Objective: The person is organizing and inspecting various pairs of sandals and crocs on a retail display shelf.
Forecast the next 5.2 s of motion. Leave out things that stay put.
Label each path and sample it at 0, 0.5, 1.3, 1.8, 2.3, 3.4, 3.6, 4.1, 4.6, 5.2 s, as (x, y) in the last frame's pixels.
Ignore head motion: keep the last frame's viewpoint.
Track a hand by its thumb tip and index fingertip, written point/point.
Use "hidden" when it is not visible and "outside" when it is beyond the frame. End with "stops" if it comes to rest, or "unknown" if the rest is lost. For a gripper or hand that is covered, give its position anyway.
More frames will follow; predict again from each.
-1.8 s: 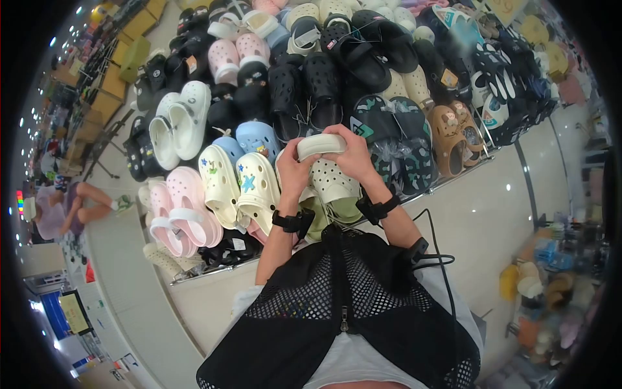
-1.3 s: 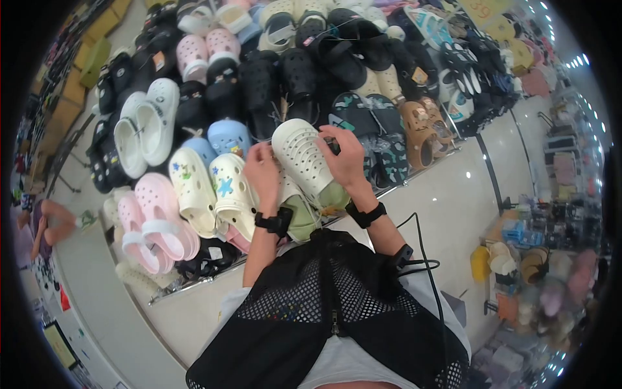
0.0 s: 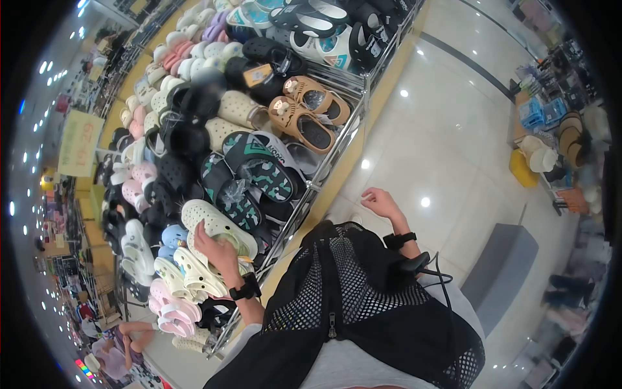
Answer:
left hand: (219, 238)/(203, 217) (315, 140)/(311, 119) (318, 81)/(310, 77) (376, 20)/(365, 6) (369, 20)/(362, 14) stops
right hand: (362, 199)/(363, 193) (384, 184)/(385, 179) (402, 112)/(402, 110) (418, 80)/(416, 80) (432, 66)/(429, 66) (374, 20)/(366, 13) stops

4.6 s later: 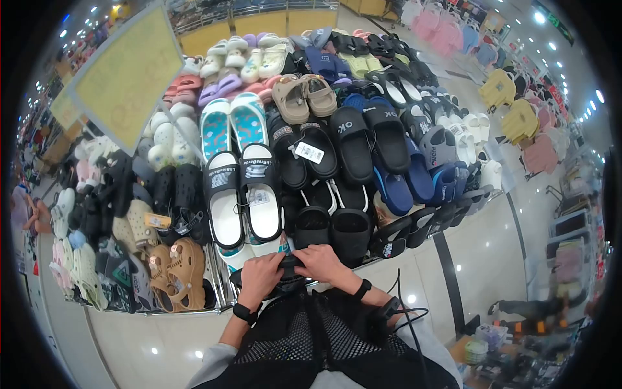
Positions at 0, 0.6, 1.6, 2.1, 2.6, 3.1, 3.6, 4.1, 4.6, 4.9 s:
black slides with white lettering: (288, 268) (288, 269) (287, 268) (288, 270) (288, 269) (288, 268) (286, 269) (292, 271) (278, 280) (278, 280)
left hand: (282, 267)/(281, 253) (284, 268)/(283, 253) (280, 268)/(280, 254) (280, 269)/(281, 255) (281, 267)/(282, 254) (281, 267)/(282, 254) (283, 268)/(284, 253) (284, 268)/(287, 251) (345, 256)/(352, 240) (412, 255)/(425, 230)
right hand: (297, 268)/(295, 251) (295, 268)/(296, 253) (295, 269)/(292, 252) (295, 270)/(290, 252) (294, 268)/(292, 253) (294, 268)/(292, 252) (297, 268)/(295, 252) (326, 270)/(324, 260) (369, 280)/(367, 271) (410, 286)/(410, 279)

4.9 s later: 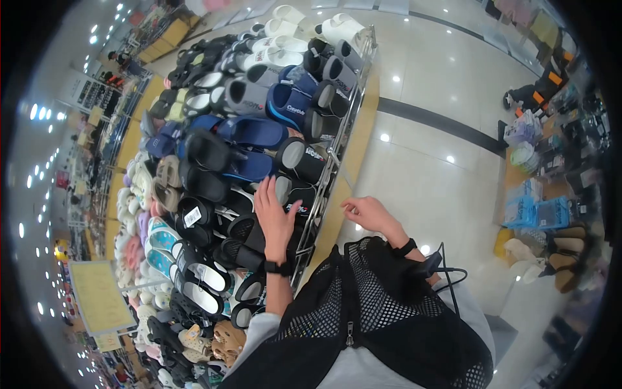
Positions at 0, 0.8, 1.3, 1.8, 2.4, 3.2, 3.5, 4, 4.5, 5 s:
left hand: (296, 205)/(273, 183) (336, 98)/(320, 80) (322, 97)/(316, 86) (323, 96)/(314, 87) (329, 72)/(320, 63) (357, 19)/(353, 12) (348, 15)/(339, 9) (342, 22)/(335, 18) (342, 23)/(337, 20) (342, 25)/(336, 23)
right hand: (344, 215)/(340, 208) (393, 174)/(390, 168) (379, 110)/(377, 107) (353, 53)/(346, 42) (347, 46)/(339, 43) (374, 24)/(370, 25) (364, 15)/(359, 13) (351, 24)/(342, 23) (351, 22)/(342, 24) (348, 14)/(342, 18)

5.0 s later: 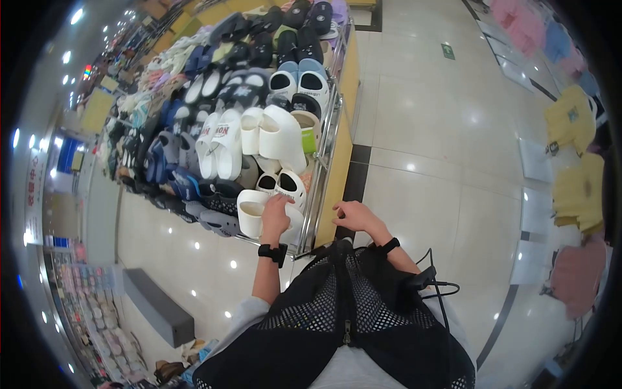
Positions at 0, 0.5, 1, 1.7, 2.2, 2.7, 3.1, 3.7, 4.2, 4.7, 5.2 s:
left hand: (280, 212)/(290, 201) (279, 195)/(279, 177) (291, 134)/(261, 108) (296, 129)/(264, 107) (326, 84)/(310, 70) (316, 85)/(308, 79) (314, 33)/(307, 28) (327, 29)/(308, 17) (326, 31)/(306, 19) (319, 26)/(302, 14) (347, 12)/(340, 10)
right hand: (334, 218)/(336, 208) (337, 178)/(334, 169) (278, 121)/(291, 115) (288, 106)/(305, 106) (315, 77)/(324, 81) (320, 76)/(328, 80) (338, 38)/(343, 41) (324, 20)/(332, 27) (321, 21)/(330, 27) (346, 4)/(354, 11) outside

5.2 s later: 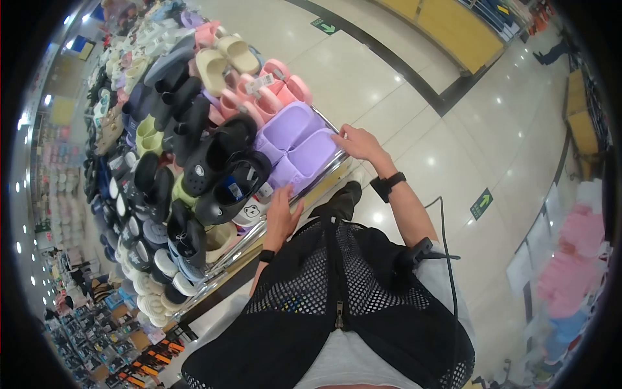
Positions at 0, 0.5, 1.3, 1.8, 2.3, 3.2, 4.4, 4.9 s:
left hand: (298, 199)/(290, 187) (303, 181)/(287, 177) (300, 182)/(287, 175) (337, 123)/(326, 127) (339, 105)/(331, 109) (307, 86)/(304, 94) (244, 35)/(225, 35) (237, 44)/(223, 46)
right hand: (333, 134)/(343, 137) (328, 138)/(338, 139) (330, 132)/(334, 134) (330, 79)/(338, 83) (292, 79)/(312, 87) (291, 89)/(307, 86) (248, 13)/(259, 8) (250, 13)/(259, 8)

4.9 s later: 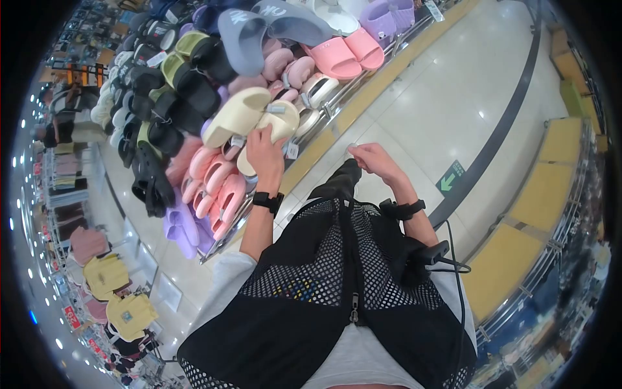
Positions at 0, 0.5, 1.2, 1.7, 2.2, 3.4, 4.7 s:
left hand: (283, 138)/(270, 122) (282, 138)/(268, 121) (282, 140)/(262, 118) (312, 93)/(297, 80) (404, 29)/(399, 14) outside outside
right hand: (349, 144)/(361, 159) (360, 96)/(369, 109) (378, 61)/(379, 70) (384, 56)/(388, 69) (443, 46)/(444, 56) (407, 3)/(411, 2) (479, 6)/(479, 9)

